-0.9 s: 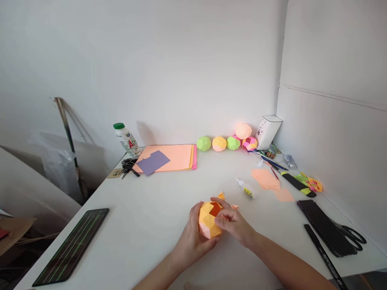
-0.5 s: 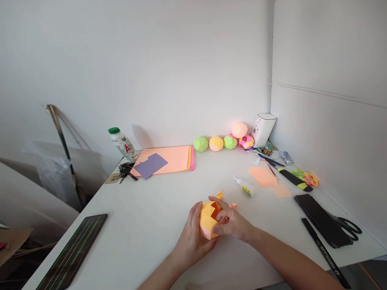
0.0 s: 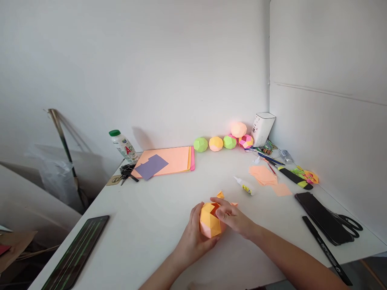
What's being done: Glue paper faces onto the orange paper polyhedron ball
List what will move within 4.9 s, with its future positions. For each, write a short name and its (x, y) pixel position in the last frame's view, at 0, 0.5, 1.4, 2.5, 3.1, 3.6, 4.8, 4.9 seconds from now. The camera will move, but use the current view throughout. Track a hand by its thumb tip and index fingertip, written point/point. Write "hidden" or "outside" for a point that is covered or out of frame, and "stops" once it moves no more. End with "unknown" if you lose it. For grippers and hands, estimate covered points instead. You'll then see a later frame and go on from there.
orange paper polyhedron ball: (212, 220) (211, 212) (207, 215) (206, 216) (205, 208) stops
small folded peach paper face: (234, 205) (234, 205) (234, 205) (234, 205) (234, 205) (227, 207) (211, 224) (211, 226)
left hand: (214, 235)/(204, 203) (209, 224)/(200, 199) (212, 226)/(199, 198) (206, 238)/(195, 195) (208, 223)/(199, 192) (205, 221)/(196, 192) (210, 234)/(211, 242) (210, 234)/(212, 245)
right hand: (216, 209)/(216, 221) (215, 213)/(220, 224) (215, 210)/(215, 223) (226, 191)/(224, 197) (231, 197)/(229, 196) (235, 204)/(230, 202) (216, 216)/(217, 224) (230, 195)/(230, 198)

